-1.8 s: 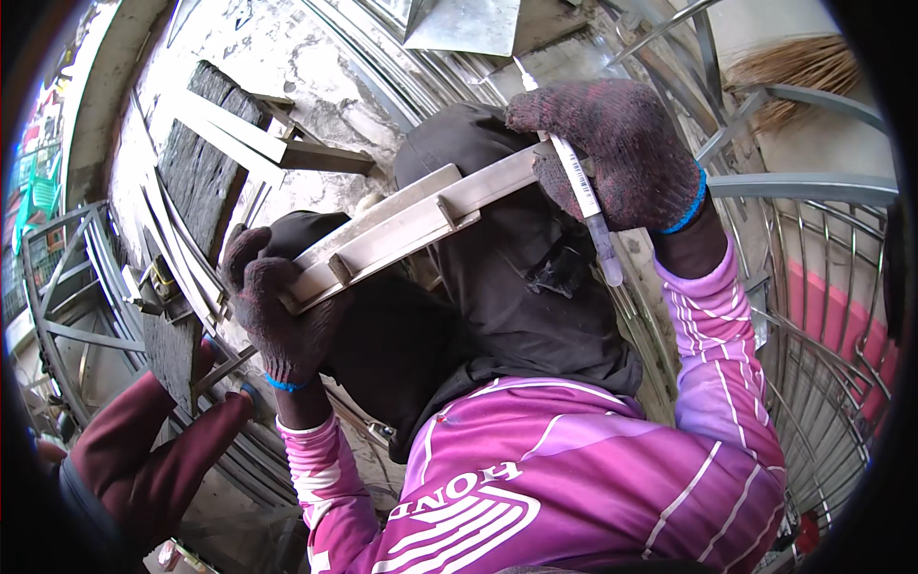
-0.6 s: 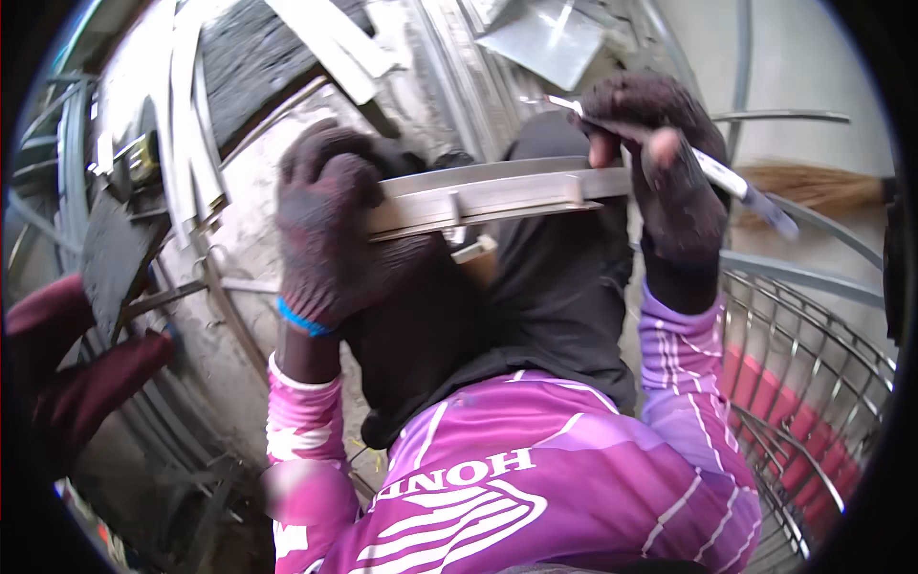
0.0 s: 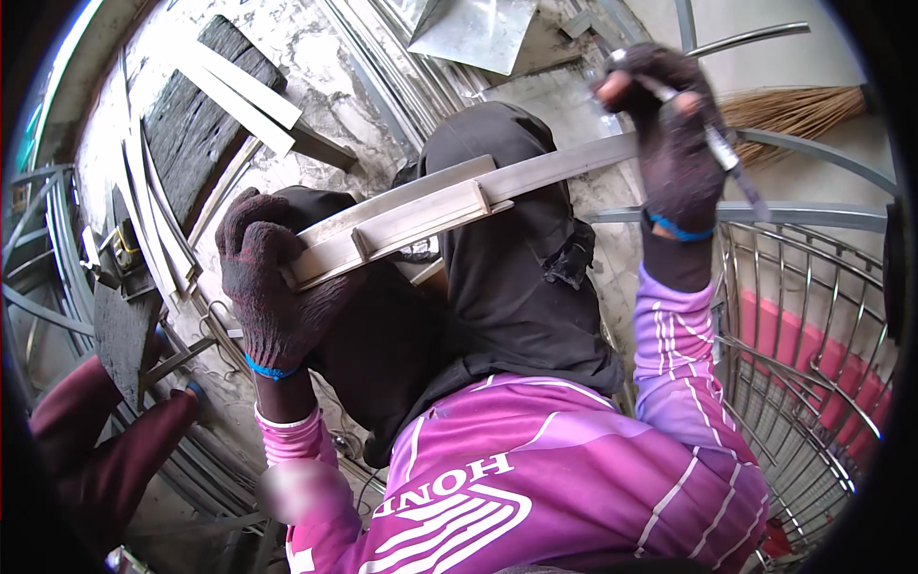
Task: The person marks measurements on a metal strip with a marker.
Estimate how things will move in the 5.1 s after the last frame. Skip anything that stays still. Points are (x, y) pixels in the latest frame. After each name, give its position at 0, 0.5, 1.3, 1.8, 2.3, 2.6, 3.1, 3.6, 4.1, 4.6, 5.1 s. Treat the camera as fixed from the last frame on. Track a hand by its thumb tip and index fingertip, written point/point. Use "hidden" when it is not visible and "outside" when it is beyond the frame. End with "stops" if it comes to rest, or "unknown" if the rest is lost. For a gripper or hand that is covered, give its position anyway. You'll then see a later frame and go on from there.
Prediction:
white long-nib marker: (696, 123) (672, 113) (394, 232) (381, 255) (387, 247) (485, 170) (495, 214) (484, 224) (611, 145) (626, 107) (574, 90)
metal marking jig with tabs: (393, 227) (387, 223) (329, 271) (394, 229) (396, 227) (388, 230) (374, 236) (369, 239) (391, 223) (364, 220) (350, 260)
flat metal strip: (473, 194) (473, 192) (449, 203) (501, 185) (505, 182) (424, 218) (468, 199) (465, 202) (447, 207) (459, 82) (196, 144)
left hand: (347, 255)/(292, 249) (344, 258)/(288, 250) (357, 256)/(299, 231) (358, 263)/(301, 217) (358, 260)/(305, 223) (360, 256)/(301, 244) (358, 263)/(296, 245) (356, 262)/(294, 244) (353, 266)/(294, 245) (297, 248)/(240, 190) (208, 238)/(190, 230)
right hand: (697, 101)/(628, 54) (650, 78)/(607, 61) (327, 295)/(306, 257) (324, 292)/(297, 267) (326, 295)/(292, 269) (404, 231)/(383, 197) (418, 257)/(381, 223) (412, 262)/(364, 222) (545, 117)/(543, 85) (596, 69)/(601, 54) (469, 14)/outside

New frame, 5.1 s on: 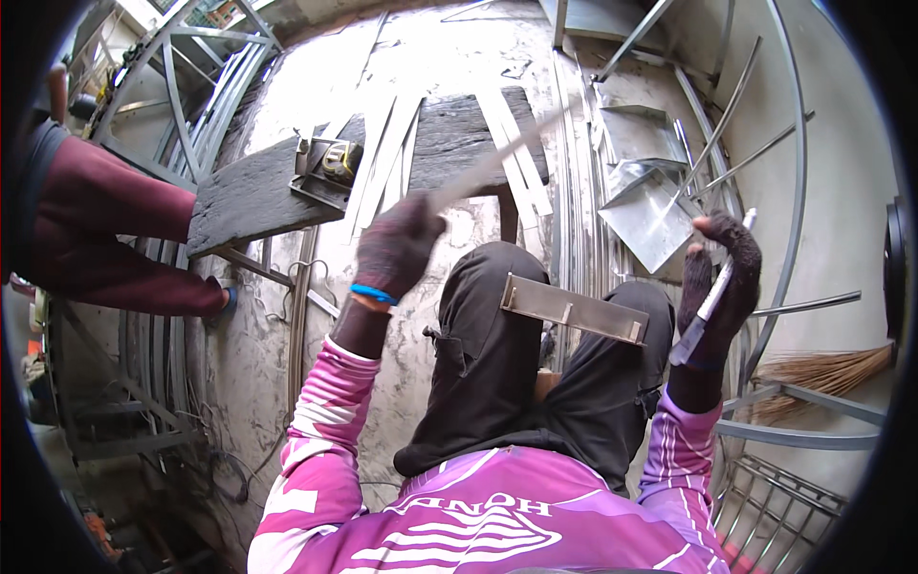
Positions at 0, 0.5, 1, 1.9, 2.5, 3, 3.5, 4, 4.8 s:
white long-nib marker: (714, 291) (660, 307) (657, 312) (710, 300) (702, 347) (671, 344) (755, 350) (738, 339) (752, 312)
flat metal strip: (488, 166) (371, 148) hidden hidden hidden hidden hidden hidden hidden
flat metal strip: (508, 155) (508, 155) (505, 152) (590, 170) (625, 303) (607, 316) (631, 322) (629, 324) (621, 317)
left hand: (441, 224)/(431, 207) (374, 194)/(354, 178) (524, 192)/(498, 152) (678, 324)/(689, 310) (526, 317)/(533, 226) (533, 317)/(542, 261) (534, 316)/(527, 282) (530, 320)/(520, 285) (548, 321)/(535, 284)
right hand: (696, 242)/(714, 221) (635, 290)/(646, 264) (635, 290)/(645, 264) (674, 273)/(674, 238) (693, 326)/(700, 307) (664, 325)/(674, 298) (752, 323)/(752, 302) (731, 320)/(719, 291) (757, 302)/(738, 262)

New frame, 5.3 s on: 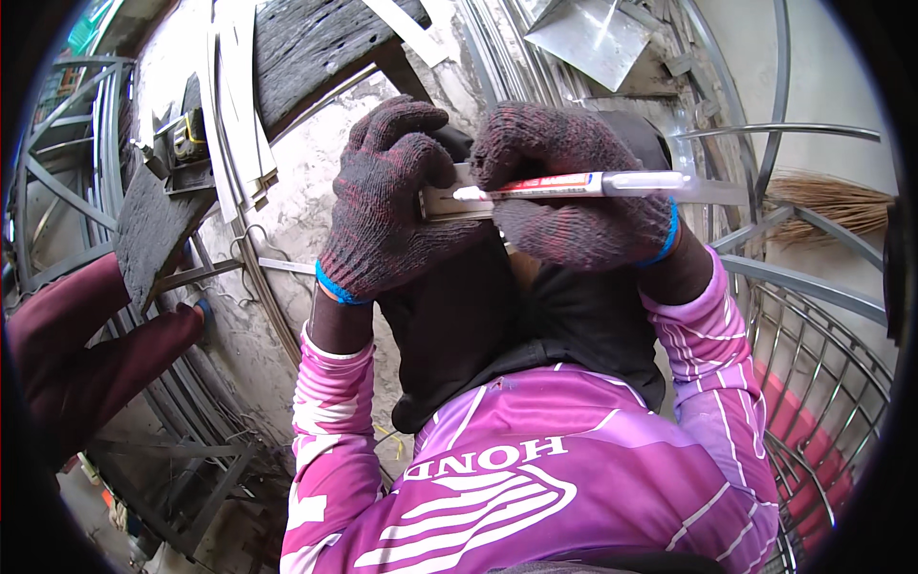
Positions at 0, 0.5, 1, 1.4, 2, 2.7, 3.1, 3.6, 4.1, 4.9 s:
white long-nib marker: (571, 185) (552, 210) (549, 215) (653, 172) (646, 201) (644, 206) (727, 179) (719, 202) (720, 208) (738, 176)
metal marking jig with tabs: (480, 198) (524, 194) (526, 197) (523, 196) (506, 195) (508, 198) (520, 191) (503, 188) (504, 189) (537, 191)
flat metal strip: (588, 194) (642, 190) (644, 192) (555, 200) (596, 193) (598, 195) (593, 194) (572, 190) (574, 192) (591, 164)
left hand: (476, 218)/(442, 175) (479, 218)/(443, 170) (478, 218)/(442, 168) (480, 217)/(443, 177) (467, 217)/(431, 177) (476, 219)/(434, 183) (460, 213)/(422, 178) (454, 210)/(413, 183) (455, 214)/(415, 186) (438, 187)/(436, 140)
right hand: (505, 224)/(489, 182) (477, 230)/(482, 197) (476, 237)/(470, 196) (575, 198)/(572, 149) (574, 231)/(568, 185) (568, 218)/(574, 184) (669, 177)/(672, 148) (667, 209)/(670, 181) (677, 221)/(676, 197) (732, 147)/(729, 131)

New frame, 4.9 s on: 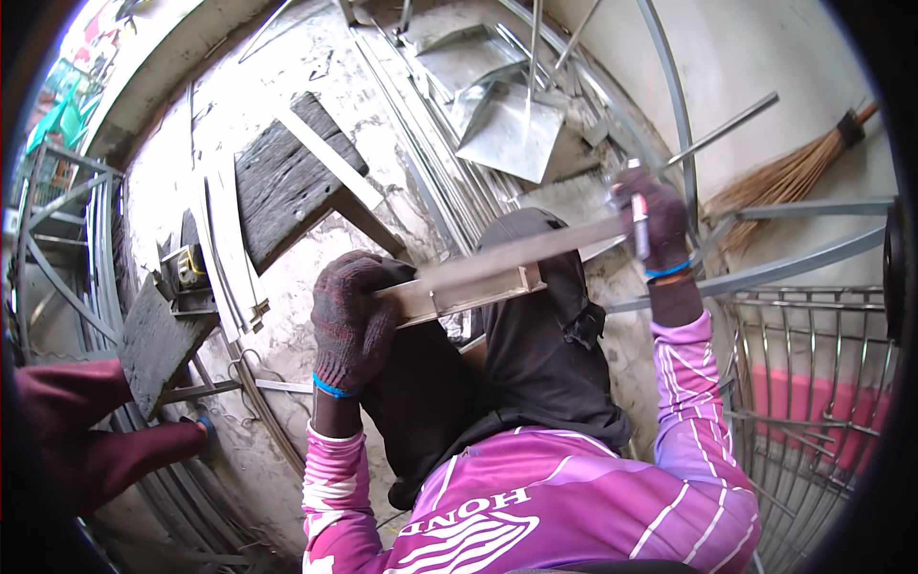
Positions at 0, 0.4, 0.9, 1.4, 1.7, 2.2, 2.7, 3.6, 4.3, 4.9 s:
white long-nib marker: (640, 215) (692, 181) (623, 272) (611, 230) (627, 244) (610, 266) (598, 250) (610, 235) (699, 184) (461, 273)
metal marking jig with tabs: (462, 291) (449, 298) (449, 298) (449, 298) (449, 298) (463, 292) (463, 285) (456, 282) (442, 287) (395, 305)
flat metal strip: (509, 255) (516, 219) (239, 185) (432, 220) (485, 245) (493, 292) (504, 276) (494, 275) stops
left hand: (385, 304)/(374, 269) (453, 311)/(422, 249) (350, 224)/(363, 211) (453, 351)/(462, 311) (387, 343)/(319, 261) (408, 328)/(359, 261) (394, 319)/(360, 293) (409, 314)/(372, 290) (414, 316)/(377, 290) (420, 313)/(379, 291)
right hand: (627, 193)/(620, 181) (666, 132)/(668, 117) (531, 276)/(583, 178) (583, 202)/(587, 183) (602, 221)/(608, 208) (588, 252)/(585, 225) (582, 231)/(580, 208) (591, 226)/(583, 200) (688, 170)/(667, 146) (409, 319)/(395, 294)

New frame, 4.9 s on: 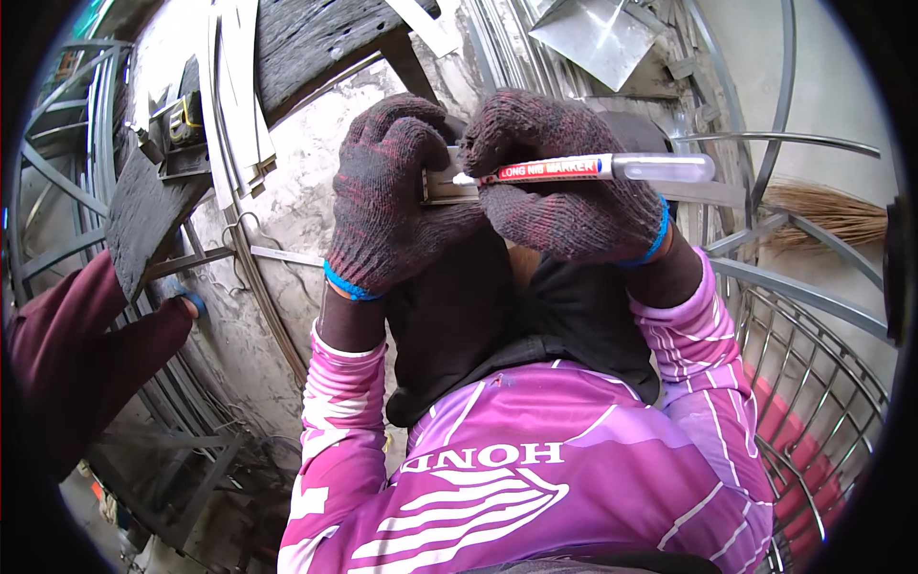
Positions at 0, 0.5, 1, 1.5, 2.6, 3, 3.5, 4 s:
white long-nib marker: (581, 169) (545, 195) (550, 194) (684, 172) (628, 202) (662, 187) (594, 194) (765, 199)
metal marking jig with tabs: (466, 184) (523, 186) (524, 188) (530, 179) (515, 181) (519, 178) (493, 177) (544, 178)
flat metal strip: (595, 185) (634, 184) (634, 184) (565, 184) (594, 183) (585, 181) (602, 179) (602, 185)
left hand: (487, 201)/(442, 161) (485, 202)/(443, 149) (485, 204)/(441, 152) (475, 203)/(432, 162) (470, 206)/(424, 162) (468, 199)/(420, 162) (475, 195)/(431, 156) (483, 204)/(452, 158)
right hand: (491, 209)/(480, 170) (467, 226)/(466, 187) (467, 223)/(463, 189) (602, 194)/(599, 157) (555, 218)/(562, 190) (587, 224)/(581, 181) (496, 215)/(488, 177) (735, 142)/(731, 120)

